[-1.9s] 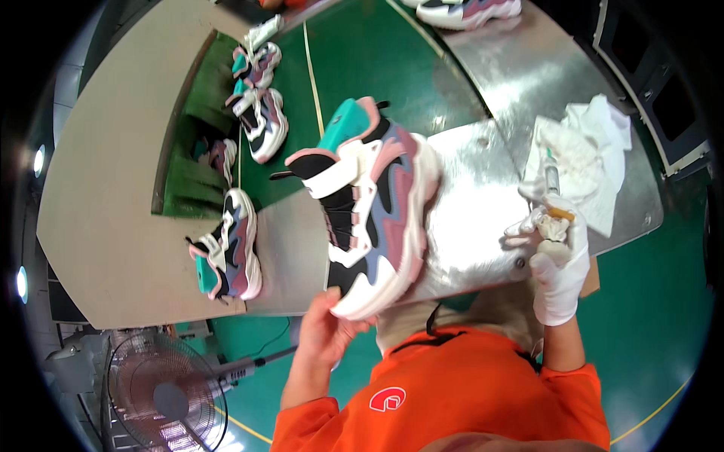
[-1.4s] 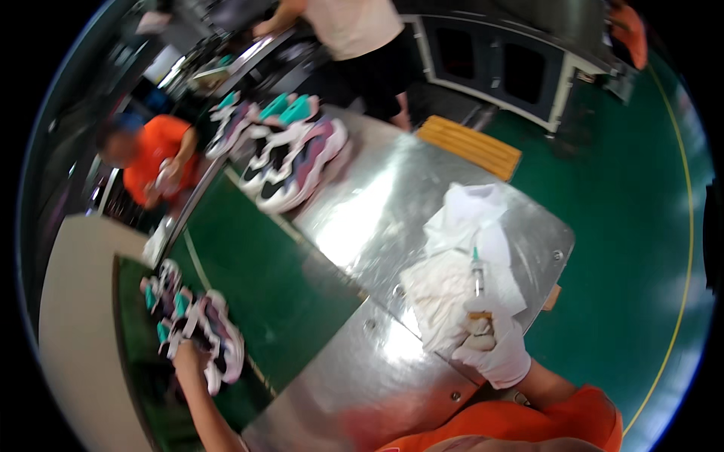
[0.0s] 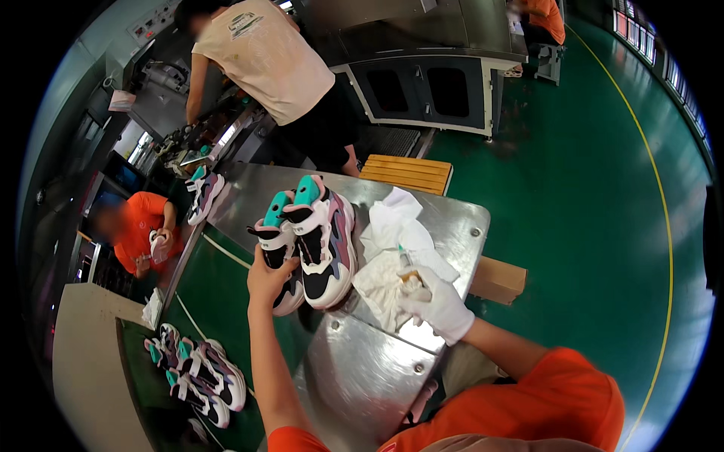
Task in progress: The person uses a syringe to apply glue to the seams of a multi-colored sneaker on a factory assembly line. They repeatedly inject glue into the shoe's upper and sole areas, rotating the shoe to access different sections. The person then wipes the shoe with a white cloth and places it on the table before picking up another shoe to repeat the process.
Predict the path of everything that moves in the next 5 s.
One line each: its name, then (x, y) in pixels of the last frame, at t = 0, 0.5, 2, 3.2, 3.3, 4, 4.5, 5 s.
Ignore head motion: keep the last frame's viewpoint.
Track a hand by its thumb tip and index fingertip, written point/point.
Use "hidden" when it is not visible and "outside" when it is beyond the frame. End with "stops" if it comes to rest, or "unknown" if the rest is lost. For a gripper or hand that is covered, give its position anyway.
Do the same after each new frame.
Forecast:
glue syringe with green tip: (407, 266) (412, 283) (318, 442) (346, 419) (346, 418) (358, 402) (369, 386) (386, 369)
multi-colored sneaker: (279, 251) (331, 423) (358, 436) (378, 430) (378, 430) (377, 434) (375, 434) (368, 434)
left hand: (295, 261)/(271, 244) (338, 411)/(299, 422) outside outside outside outside outside outside
right hand: (399, 305)/(400, 281) (402, 299)/(409, 271) (315, 445)/(333, 431) (347, 418)/(355, 401) (347, 417)/(355, 400) (361, 397)/(373, 380) (381, 374)/(390, 366) (418, 347)/(408, 357)

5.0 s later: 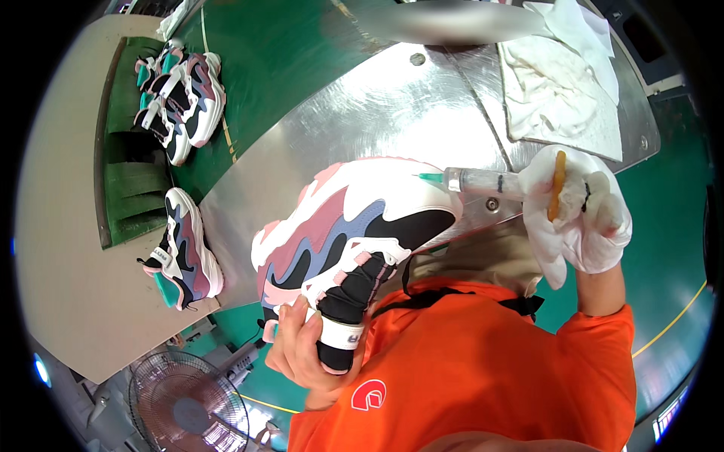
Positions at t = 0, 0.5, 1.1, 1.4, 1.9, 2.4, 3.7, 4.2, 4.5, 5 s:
glue syringe with green tip: (489, 183) (513, 206) (486, 218) (469, 200) (453, 200) (455, 201) (474, 105) (485, 112) (478, 114) (567, 128)
multi-colored sneaker: (343, 246) (348, 240) (336, 236) (336, 208) (340, 182) (331, 188) (347, 218) (353, 224) (352, 226) (361, 216)
crumpled off-white square cloth: (552, 96) (552, 96) (552, 96) (552, 96) (552, 96) (552, 96) (552, 96) (552, 96) (552, 96) (572, 95)
left hand: (360, 311)/(311, 316) (357, 301)/(311, 311) (352, 293)/(299, 296) (325, 271)/(270, 245) (313, 231)/(259, 196) (307, 229)/(259, 195) (342, 299)/(296, 284) (353, 296)/(307, 288) (346, 294)/(306, 287) (348, 290)/(298, 271)
right hand: (617, 213)/(526, 193) (613, 263)/(524, 216) (531, 301)/(499, 234) (491, 318)/(478, 235) (453, 311)/(449, 248) (451, 307)/(445, 248) (449, 213)/(461, 151) (471, 214)/(478, 161) (474, 210)/(476, 166) (557, 209)/(565, 150)

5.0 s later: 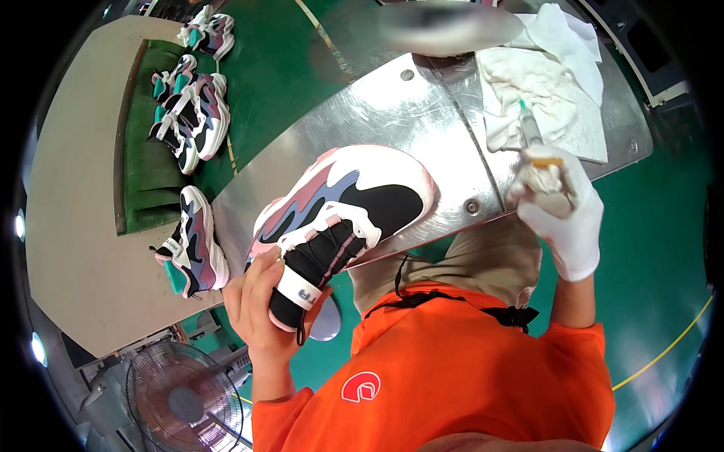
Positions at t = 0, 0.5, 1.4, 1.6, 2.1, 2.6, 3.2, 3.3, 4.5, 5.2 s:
glue syringe with green tip: (532, 136) (485, 195) (499, 200) (529, 132) (560, 164) (501, 173) (513, 185) (513, 187) (564, 170) (234, 139)
multi-colored sneaker: (336, 220) (341, 217) (348, 220) (348, 221) (350, 223) (356, 221) (365, 221) (364, 222) (311, 218) (267, 242)
crumpled off-white square cloth: (536, 102) (505, 126) (505, 126) (505, 126) (531, 105) (538, 94) stops
right hand: (523, 217)/(531, 157) (541, 293)/(507, 215) (553, 287)/(526, 217) (518, 228)/(529, 159) (571, 239)/(575, 177) (599, 244)/(523, 180) (592, 263)/(538, 204) (592, 266)/(541, 207) (549, 244)/(556, 183) (695, 251)/(340, 56)

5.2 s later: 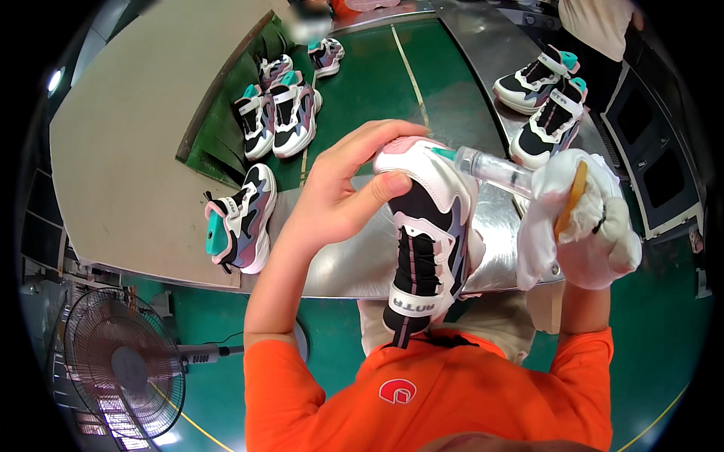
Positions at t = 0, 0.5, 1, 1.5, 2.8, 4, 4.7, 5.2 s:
glue syringe with green tip: (500, 173) (464, 164) (426, 165) (431, 186) (496, 243) (498, 254) (498, 234) (496, 237)
multi-colored sneaker: (432, 232) (416, 226) (397, 224) (394, 235) (399, 249) (367, 251) (369, 240) (371, 255)
left hand: (412, 181)/(412, 130) (381, 173)/(383, 128) (339, 170)/(345, 142) (325, 177)/(335, 159) (322, 177)/(336, 173) (303, 181)/(308, 191) (330, 220)/(328, 218) (328, 288)/(334, 286)
right hand: (609, 218)/(552, 176) (553, 185)/(515, 168) (491, 176)/(469, 174) (483, 192)/(462, 194) (550, 266)/(524, 258) (534, 304)/(521, 265) (533, 296)/(512, 249) (511, 310)/(507, 252)

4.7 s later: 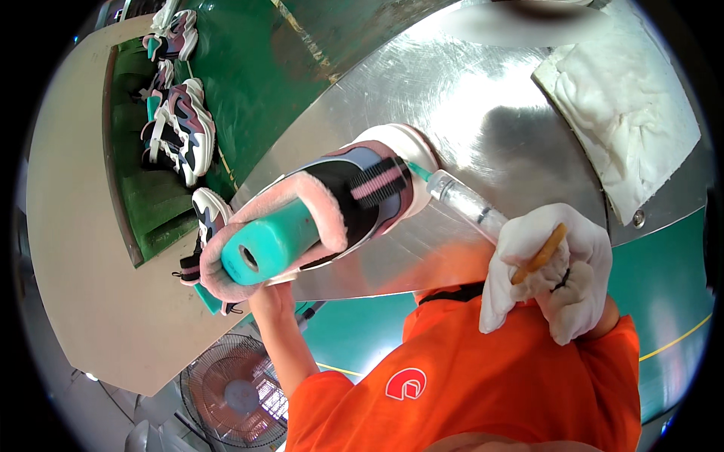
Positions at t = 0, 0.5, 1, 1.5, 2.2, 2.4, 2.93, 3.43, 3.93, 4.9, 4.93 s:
glue syringe with green tip: (469, 207) (470, 207) (473, 211) (473, 223) (471, 247) (477, 248) (422, 35) (421, 41) (667, 113) (627, 116) (627, 117)
multi-colored sneaker: (328, 209) (342, 223) (344, 220) (357, 229) (388, 234) (388, 239) (368, 239) (343, 216) (222, 48) (209, 52) (209, 52)
multi-colored sneaker: hidden hidden hidden hidden hidden hidden hidden hidden hidden (271, 181) (270, 205)
left hand: (263, 232)/(270, 215) (305, 299)/(318, 280) (306, 300)/(326, 276) (338, 319)/(363, 298) (425, 343)/(433, 298) (418, 344)/(436, 304) (388, 334)/(421, 305) (360, 304)/(397, 276) (223, 86)/(241, 86) (347, 158)/(276, 148) (349, 185)/(278, 171)
right hand: (535, 354)/(503, 247) (504, 350)/(493, 252) (500, 339)/(492, 286) (502, 327)/(479, 256) (503, 337)/(488, 267) (526, 341)/(509, 252) (430, 206)/(427, 99) (426, 204)/(423, 109) (596, 159)/(641, 128) (575, 168)/(607, 124) (577, 166)/(608, 123)

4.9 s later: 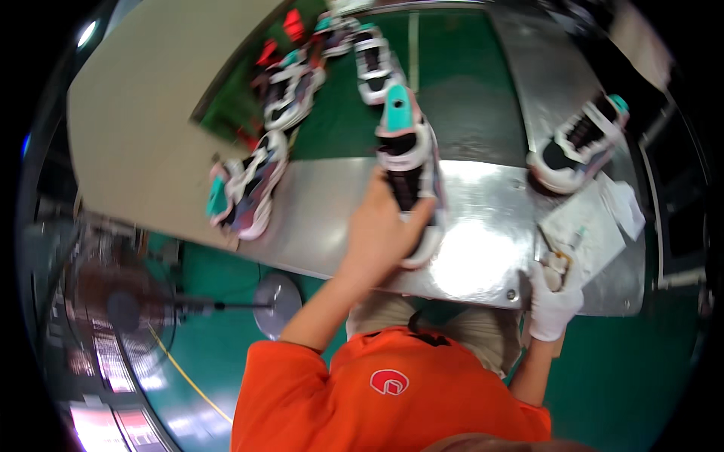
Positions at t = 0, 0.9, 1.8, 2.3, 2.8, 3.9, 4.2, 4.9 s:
glue syringe with green tip: (571, 246) (419, 213) (367, 204) (380, 206) (399, 208) (430, 213) (440, 215) (458, 223)
multi-colored sneaker: (409, 175) (355, 240) (345, 232) (347, 230) (347, 231) (355, 234) (360, 237) (366, 239)
left hand: (435, 203)/(389, 171) (339, 279)/(340, 268) (345, 274)/(345, 265) (339, 272)/(340, 261) (335, 269)/(342, 260) (335, 269)/(340, 261) (335, 268)/(339, 261) (331, 264)/(335, 256)
right hand: (534, 266)/(560, 248) (482, 228)/(450, 222) (388, 197)/(401, 206) (400, 203)/(416, 208) (430, 200)/(434, 204) (475, 211)/(464, 214) (490, 216)/(475, 218) (513, 233)/(486, 232)

